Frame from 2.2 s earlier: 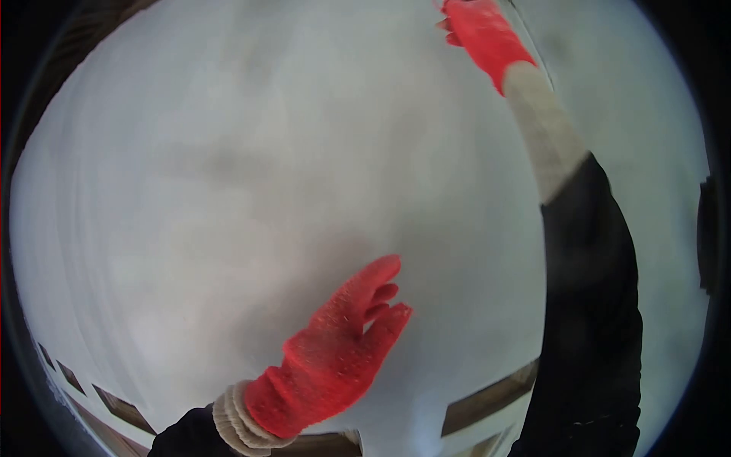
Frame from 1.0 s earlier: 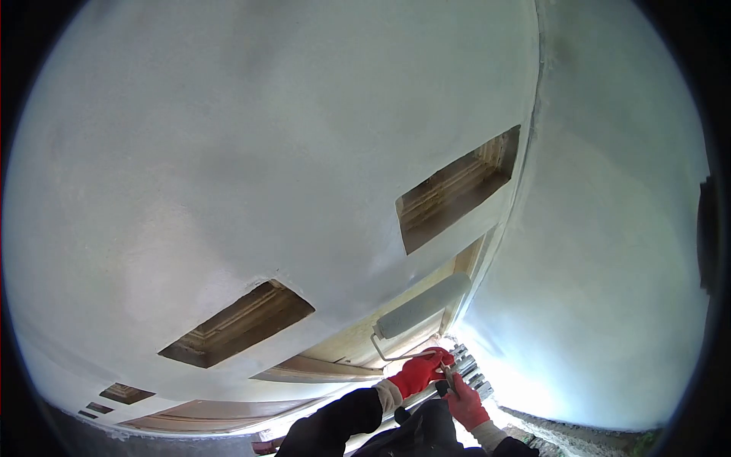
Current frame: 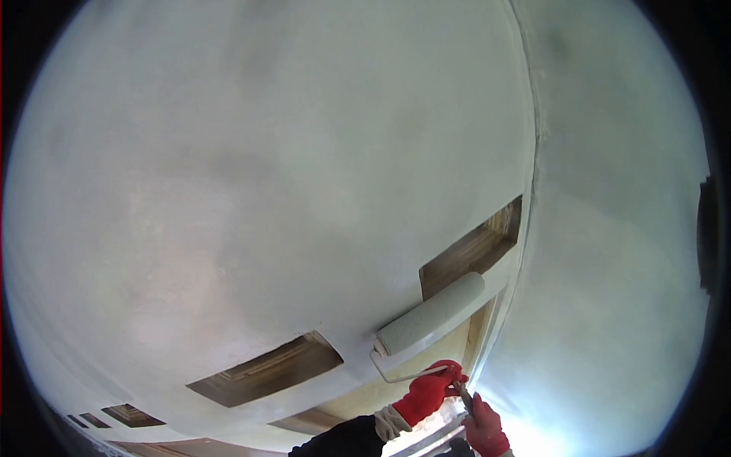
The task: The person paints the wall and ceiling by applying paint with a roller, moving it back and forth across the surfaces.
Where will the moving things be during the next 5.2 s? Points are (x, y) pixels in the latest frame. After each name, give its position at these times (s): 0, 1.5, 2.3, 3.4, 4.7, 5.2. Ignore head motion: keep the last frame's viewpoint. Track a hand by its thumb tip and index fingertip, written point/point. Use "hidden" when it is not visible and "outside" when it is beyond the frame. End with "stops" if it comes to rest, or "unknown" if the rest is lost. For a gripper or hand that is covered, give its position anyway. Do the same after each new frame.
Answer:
paint roller: (429, 314) hidden outside (409, 370) (347, 161) hidden
left hand: (451, 364)/(458, 365) (118, 80)/(146, 41) (358, 284)/(357, 234) (422, 405)/(431, 411) (413, 282)/(433, 271) (81, 82)/(130, 37)

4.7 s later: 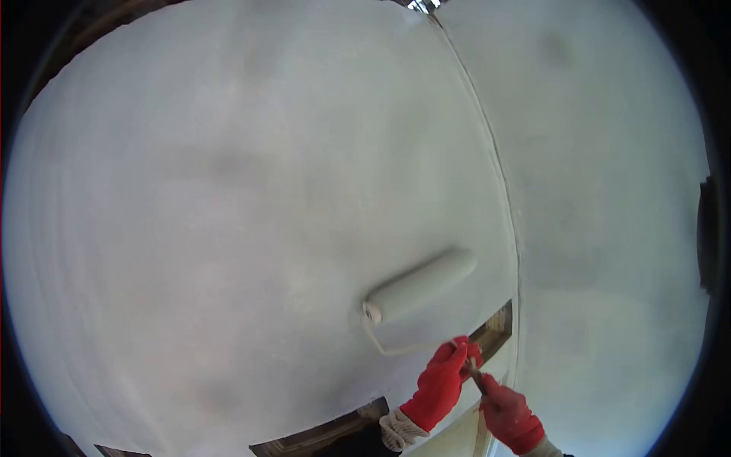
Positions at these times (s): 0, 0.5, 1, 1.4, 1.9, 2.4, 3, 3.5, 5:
paint roller: (420, 286) (338, 45) outside (344, 8) (466, 241) (466, 430) (446, 436) (447, 430) (324, 65)
left hand: (461, 344)/(468, 340) (361, 216)/(359, 196) (330, 252)/(331, 234) (374, 327)/(377, 306) (466, 353)/(458, 337) (486, 456)/(494, 456) outside (464, 454)/outside (360, 262)/(358, 229)
right hand: (486, 399)/(483, 374) (413, 109)/(409, 91) outside (345, 25)/(350, 15) (496, 342)/(502, 318) outside outside outside (414, 170)/(403, 136)

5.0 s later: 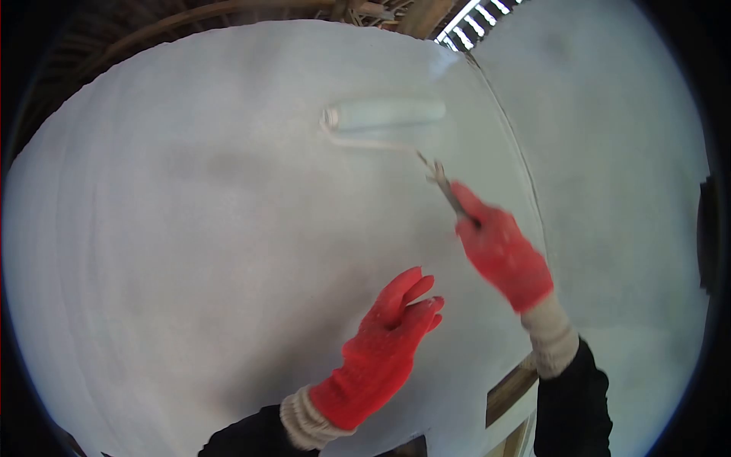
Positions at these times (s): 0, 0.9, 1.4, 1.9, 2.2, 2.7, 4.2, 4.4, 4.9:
paint roller: (386, 113) (315, 7) (480, 177) (430, 447) outside (403, 431) (257, 17) (255, 13) (414, 251)
left hand: (423, 303)/(418, 272) (260, 383)/(267, 352) (388, 454)/(388, 424) outside outside outside (193, 395)/(197, 369) (206, 416)/(208, 390) outside/(345, 448)
right hand: (468, 217)/(458, 185) (333, 30)/(340, 21) (492, 248)/(495, 193) outside outside outside (263, 38)/(277, 30) (265, 49)/(280, 37) (420, 368)/(440, 311)

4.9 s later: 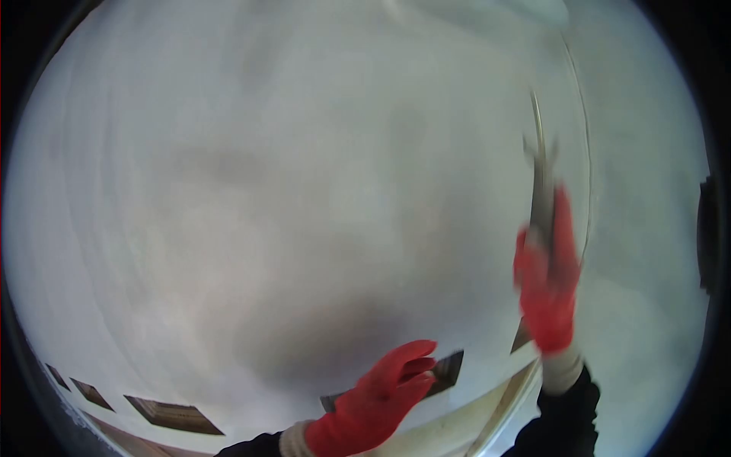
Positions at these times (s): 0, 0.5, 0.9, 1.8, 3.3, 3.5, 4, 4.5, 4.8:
paint roller: (537, 120) (431, 378) (418, 377) (326, 56) outside (364, 170) (375, 394) (371, 384) (360, 348)
left hand: (420, 379)/(425, 344) (442, 443)/(452, 436) (425, 436)/(430, 439) (347, 295)/(351, 242) (258, 380)/(264, 346) (358, 425)/(360, 382) outside (376, 445)/(382, 451) (365, 424)/(374, 431)
right hand: (533, 243)/(552, 187) outside/(447, 456) outside/(432, 455) (422, 277)/(424, 218) (358, 72)/(391, 10) (417, 393)/(439, 351) outside outside outside/(386, 450)

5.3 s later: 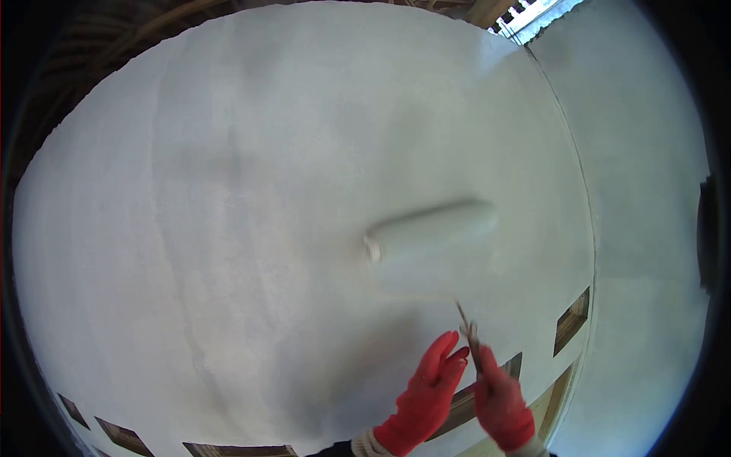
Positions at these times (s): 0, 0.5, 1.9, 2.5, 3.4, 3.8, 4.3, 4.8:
paint roller: (432, 231) (357, 24) (450, 234) (447, 448) outside (424, 440) (406, 331) (338, 139)
left hand: (458, 364)/(451, 336) (392, 352)/(394, 319) (454, 428)/(453, 403) outside outside outside (425, 404)/(431, 410) (372, 344)/(375, 323)
right hand: (484, 374)/(483, 346) (401, 81)/(400, 69) (495, 386)/(507, 349) outside outside outside outside/(446, 439) (408, 302)/(406, 248)

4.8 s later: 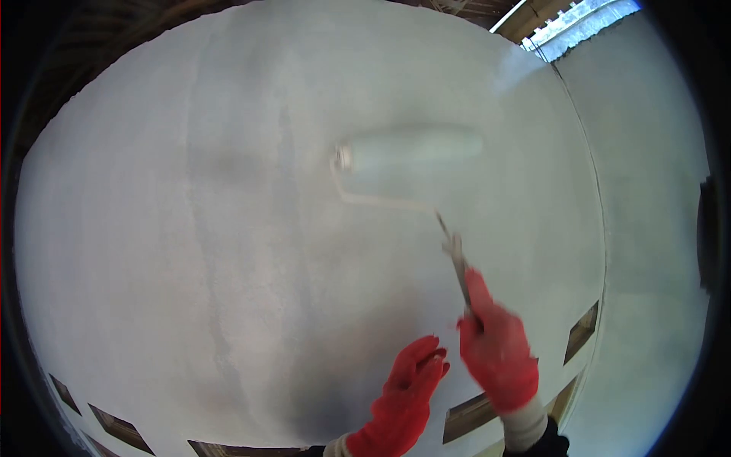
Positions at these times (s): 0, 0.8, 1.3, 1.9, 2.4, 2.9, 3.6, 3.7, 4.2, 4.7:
paint roller: (411, 150) outside (409, 92) (496, 287) outside outside (380, 433) (376, 413) (344, 267) (264, 50)
left hand: (432, 360)/(433, 339) (297, 380)/(299, 357) (363, 456)/(366, 436) outside outside outside outside outside (349, 362)/(359, 360) (258, 339)/(261, 309)
right hand: (467, 319)/(473, 267) (343, 14)/(344, 1) (377, 53)/(381, 37) (500, 445)/(516, 414) outside outside outside outside (365, 443)/(368, 403) (302, 125)/(299, 98)

